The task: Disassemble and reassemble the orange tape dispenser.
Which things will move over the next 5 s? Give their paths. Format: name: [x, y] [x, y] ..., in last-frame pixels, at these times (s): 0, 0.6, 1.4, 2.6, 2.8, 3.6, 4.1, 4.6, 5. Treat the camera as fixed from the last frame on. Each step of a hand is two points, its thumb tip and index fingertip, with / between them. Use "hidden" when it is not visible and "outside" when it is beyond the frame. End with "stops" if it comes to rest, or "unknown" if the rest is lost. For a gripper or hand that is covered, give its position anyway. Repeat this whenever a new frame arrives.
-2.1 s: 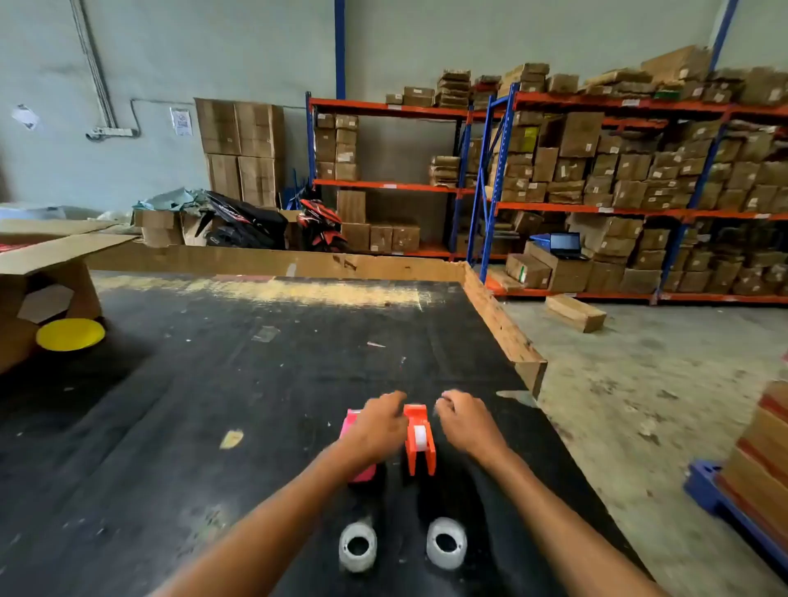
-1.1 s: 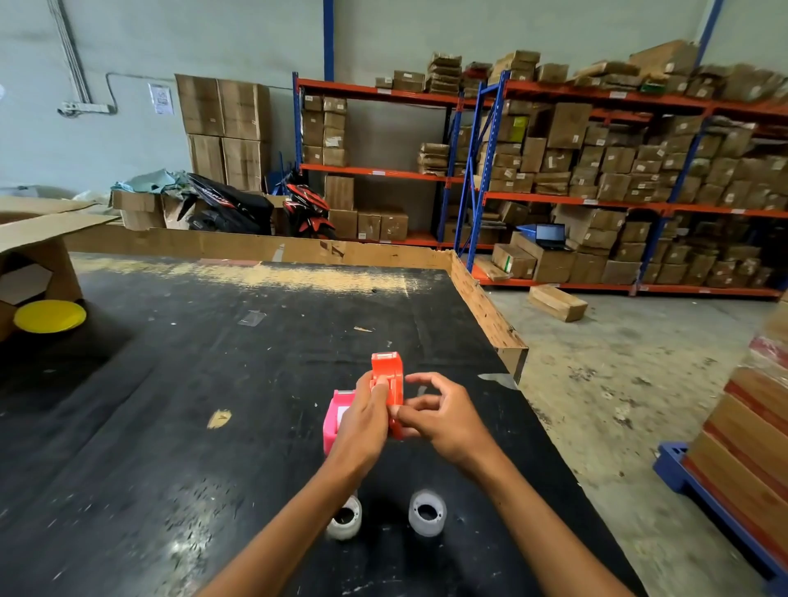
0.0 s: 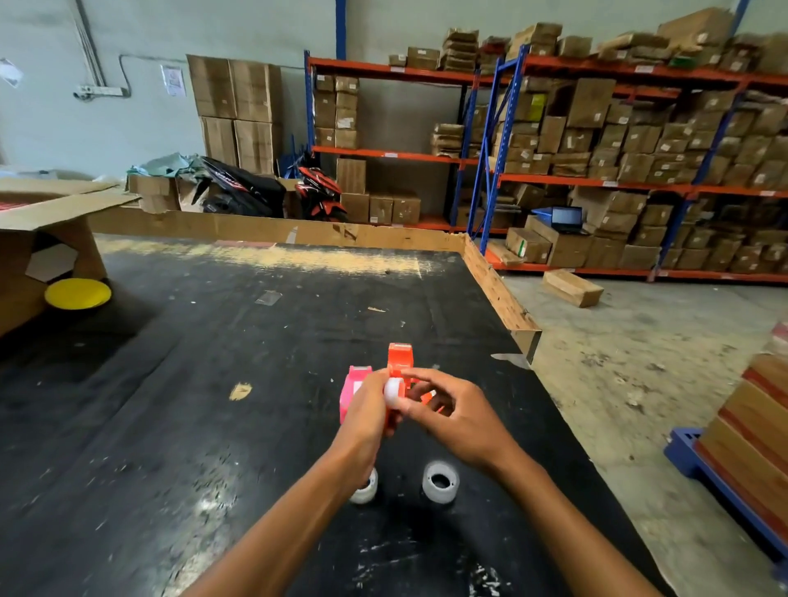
orange tape dispenser body: [399, 375] [414, 415] [384, 422] [343, 415] [352, 411] [375, 395] [371, 390] [369, 390] [383, 401]
orange dispenser side cover: [428, 399] [437, 412] [437, 412] [423, 399] [410, 393] [396, 410] [390, 401] [385, 400] [398, 411]
thin white tape roll: [394, 391] hidden hidden hidden hidden [515, 495] stops
clear tape roll: [441, 481] [518, 487] [410, 424] [353, 420] [363, 417] [382, 407] [375, 400] [369, 401] [386, 411]
left hand: [393, 376]/[415, 390] [403, 397]/[426, 418] [384, 413]/[398, 432] [340, 408]/[361, 420] [347, 409]/[365, 416] [369, 398]/[389, 406] [364, 388]/[388, 400] [360, 375]/[378, 364] [374, 390]/[384, 369]
right hand: [396, 403]/[394, 379] [506, 493]/[517, 482] [408, 456]/[407, 393] [419, 408]/[437, 394] [411, 394]/[421, 380] [389, 407]/[388, 380] [383, 405]/[380, 375] [377, 394]/[380, 349] [395, 404]/[395, 361]

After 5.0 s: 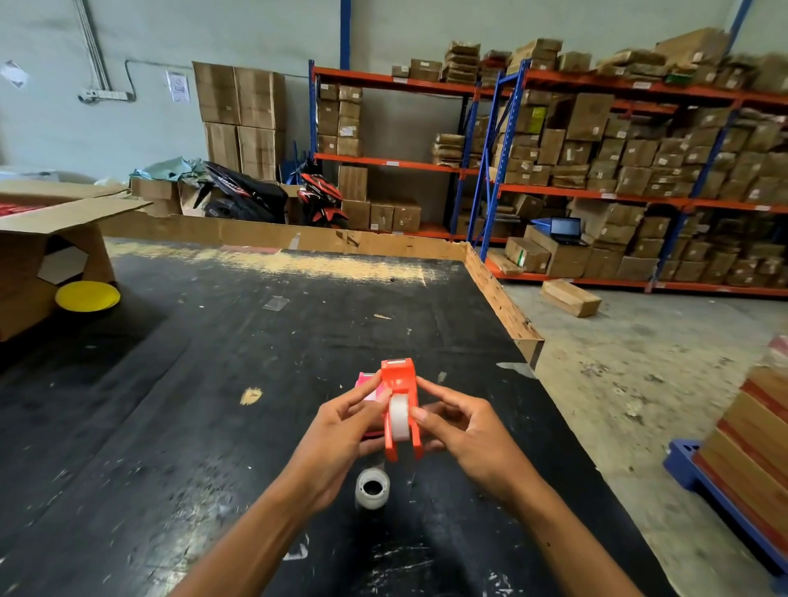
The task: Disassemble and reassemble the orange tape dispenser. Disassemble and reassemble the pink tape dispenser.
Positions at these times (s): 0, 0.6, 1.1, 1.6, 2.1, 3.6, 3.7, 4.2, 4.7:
orange tape dispenser body: [398, 406] [408, 420] [411, 448] [413, 454] [416, 453] [441, 394] [441, 394] [433, 394] [433, 394]
orange dispenser side cover: [414, 416] [423, 435] [429, 454] [431, 459] [432, 459] [451, 411] [451, 410] stops
clear tape roll: [399, 416] [411, 437] [415, 458] [415, 467] [416, 462] [443, 400] stops
left hand: [389, 395]/[397, 374] [403, 414]/[403, 380] [409, 431]/[415, 401] [408, 443]/[413, 413] [414, 434]/[417, 413] [426, 398]/[437, 413] [428, 399]/[439, 408] [378, 424]/[351, 386] [378, 422]/[360, 409]
right hand: [410, 409]/[409, 367] [412, 415]/[408, 415] [417, 389]/[419, 390] [422, 391]/[419, 397] [431, 391]/[418, 406] [445, 392]/[446, 403] [449, 393]/[447, 404] [381, 390]/[378, 387] [368, 409]/[365, 398]

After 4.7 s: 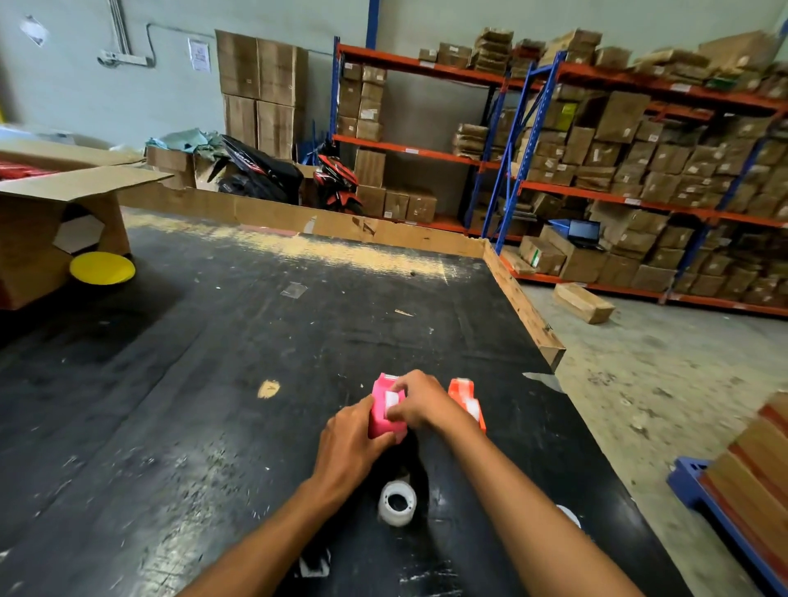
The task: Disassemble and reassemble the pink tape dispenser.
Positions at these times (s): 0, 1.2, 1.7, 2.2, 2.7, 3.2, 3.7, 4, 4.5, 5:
clear tape roll: [396, 503] [396, 503] [396, 503] [396, 503] [397, 500] [395, 472] [408, 460] [408, 455] [401, 434] [396, 411]
thin white tape roll: [393, 402] [425, 418] [432, 438] [452, 526] [452, 542] stops
small clear plastic spindle: hidden [414, 419] [419, 441] [387, 466] [374, 475] [379, 474] [400, 460] [416, 457] hidden hidden
left hand: [404, 431]/[385, 415] [411, 406]/[423, 419] [420, 434]/[425, 435] [383, 459]/[387, 453] [368, 474]/[373, 461] [377, 480]/[384, 461] [394, 463]/[401, 440] [391, 445]/[421, 446] [409, 440]/[420, 426] [376, 403]/[390, 403]
right hand: [393, 415]/[389, 402] [414, 430]/[409, 389] [429, 448]/[429, 418] [448, 544]/[453, 522] [374, 512]/[396, 465] [395, 500]/[393, 445] [407, 487]/[425, 399] [402, 478]/[429, 386] [394, 459]/[409, 399] [382, 424]/[386, 409]

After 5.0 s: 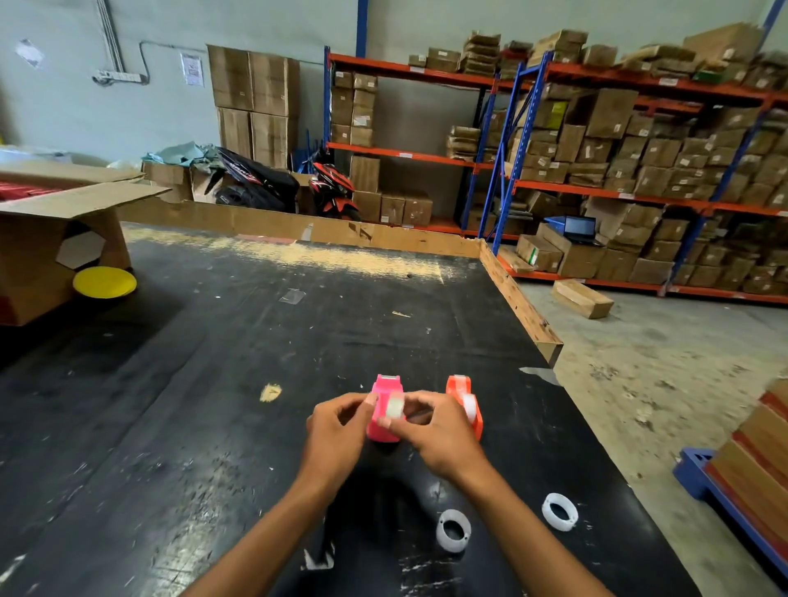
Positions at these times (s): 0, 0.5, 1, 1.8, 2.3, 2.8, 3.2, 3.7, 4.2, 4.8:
left hand: [374, 400]/[388, 400] [376, 406]/[376, 396] [373, 405]/[380, 398] [373, 405]/[378, 396] [372, 404]/[373, 392] [373, 403]/[373, 391] [372, 405]/[373, 391] [374, 404]/[374, 392] [375, 404]/[373, 391] [382, 400]/[382, 388]
right hand: [381, 420]/[385, 406] [381, 410]/[392, 390] [379, 407]/[389, 395] [379, 405]/[383, 398] [387, 389]/[390, 389] [387, 372]/[391, 378] [386, 370]/[390, 376] [387, 381]/[394, 384] [405, 364]/[404, 373] [421, 401]/[412, 412]

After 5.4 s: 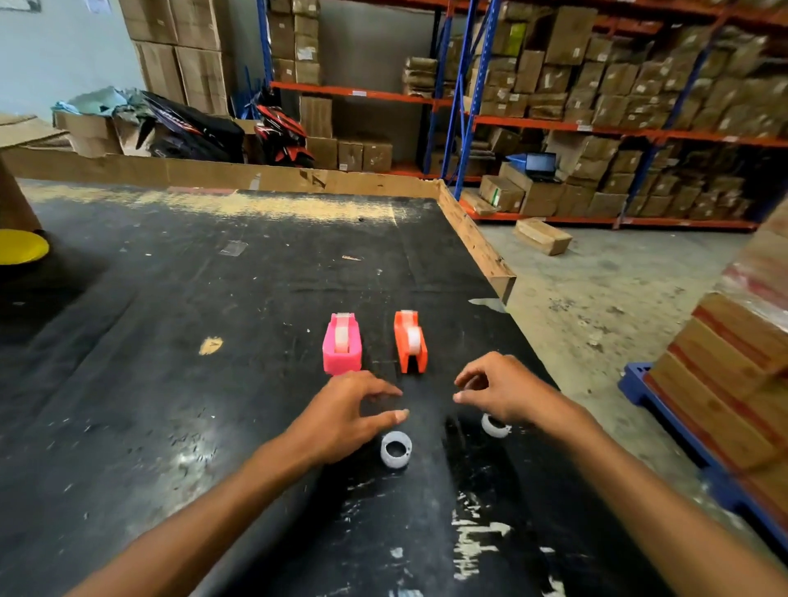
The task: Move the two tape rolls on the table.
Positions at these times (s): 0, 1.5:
thin white tape roll: [496, 425] [283, 364]
thin white tape roll: [395, 449] [242, 370]
left hand: [406, 414]/[401, 391] [249, 376]/[244, 342]
right hand: [450, 398]/[451, 385] [286, 367]/[292, 359]

